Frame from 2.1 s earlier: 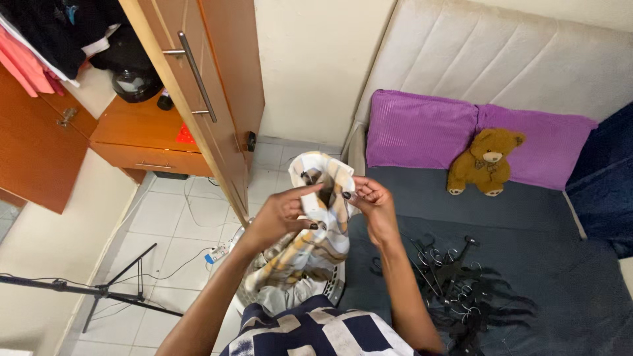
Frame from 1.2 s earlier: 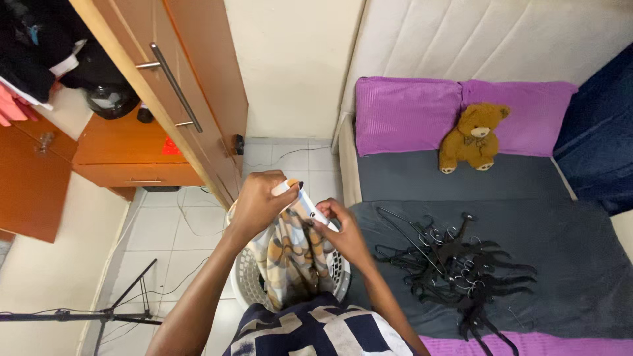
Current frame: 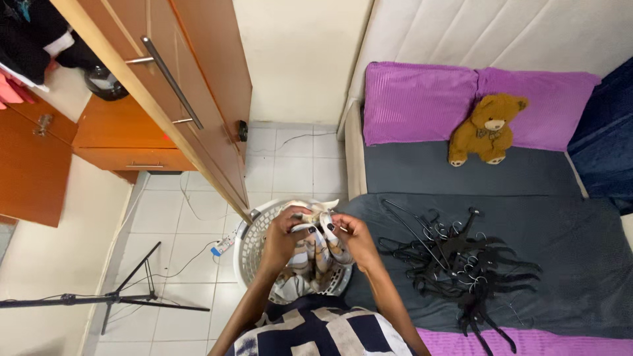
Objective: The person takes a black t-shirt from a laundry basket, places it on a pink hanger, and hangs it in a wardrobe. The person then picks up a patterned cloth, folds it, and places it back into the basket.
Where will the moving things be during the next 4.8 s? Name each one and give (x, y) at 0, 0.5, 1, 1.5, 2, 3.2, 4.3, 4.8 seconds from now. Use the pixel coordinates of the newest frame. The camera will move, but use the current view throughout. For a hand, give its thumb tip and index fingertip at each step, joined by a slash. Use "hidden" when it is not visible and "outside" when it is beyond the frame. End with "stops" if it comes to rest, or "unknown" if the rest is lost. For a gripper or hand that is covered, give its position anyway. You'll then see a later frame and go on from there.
white, tan and grey patterned cloth: (313, 249) (312, 252) (316, 249) (318, 255) stops
left hand: (310, 233)/(310, 219) (319, 221)/(325, 209) (317, 227)/(326, 205) (322, 223)/(330, 210) (317, 223)/(316, 216) (319, 235)/(320, 235) (313, 233)/(315, 227) (311, 228)/(313, 224)

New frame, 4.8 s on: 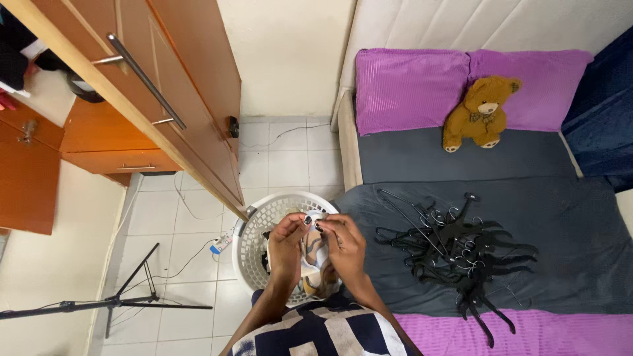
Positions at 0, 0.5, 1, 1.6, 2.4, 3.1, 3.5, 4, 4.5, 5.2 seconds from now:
white, tan and grey patterned cloth: (313, 253) (315, 256) (318, 257) (316, 259) (314, 258) (306, 259) (295, 260) (268, 263) (272, 266) (292, 264)
left hand: (307, 223)/(309, 218) (318, 228)/(318, 219) (317, 229)/(318, 222) (314, 232)/(321, 233) (309, 217)/(319, 211) (298, 223)/(303, 206) (295, 223)/(293, 213) (272, 210)/(270, 212) (258, 220)/(260, 213) (285, 230)/(288, 231)
right hand: (326, 227)/(320, 220) (335, 225)/(329, 224) (335, 225)/(333, 220) (333, 234)/(333, 229) (333, 212)/(328, 216) (315, 229)/(308, 217) (319, 206)/(323, 204) (287, 246)/(286, 233) (297, 239)/(288, 233) (299, 237)/(291, 238)

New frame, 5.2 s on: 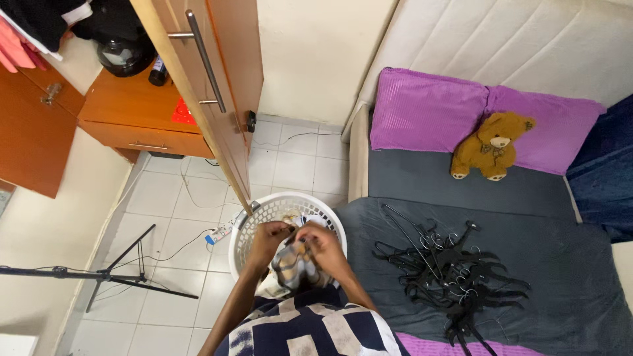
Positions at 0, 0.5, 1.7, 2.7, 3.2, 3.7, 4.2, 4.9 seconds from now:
white, tan and grey patterned cloth: (293, 265) (301, 260) (310, 266) (321, 265) (297, 260) (300, 257) (323, 231) (282, 235)
left hand: (290, 231)/(293, 233) (306, 232)/(309, 229) (318, 239)/(324, 231) (323, 236)/(321, 229) (287, 236)/(297, 222) (301, 225)/(298, 228) (314, 234)/(304, 203) (308, 184)/(310, 183)
right hand: (304, 240)/(297, 239) (320, 233)/(316, 230) (331, 231)/(325, 226) (333, 228)/(329, 225) (322, 235)/(318, 226) (315, 227)/(312, 218) (340, 182)/(341, 174) (324, 187)/(325, 177)

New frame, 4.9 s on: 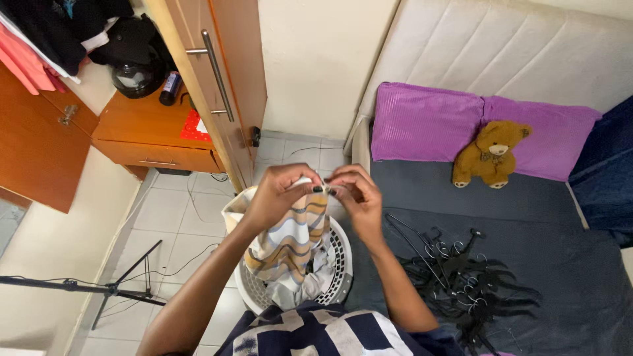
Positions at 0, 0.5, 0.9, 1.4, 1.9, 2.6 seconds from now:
white, tan and grey patterned cloth: (291, 235) (297, 242) (320, 234) (313, 244) (309, 284) outside
left hand: (315, 186)/(317, 185) (300, 192)/(289, 176) (303, 199)/(296, 183) (289, 212)/(285, 221) (282, 278)/(279, 280) outside/(319, 324)
right hand: (330, 189)/(331, 180) (323, 198)/(321, 187) (336, 197)/(337, 183) (337, 212)/(334, 207) (337, 246)/(335, 240) (340, 321)/(335, 315)

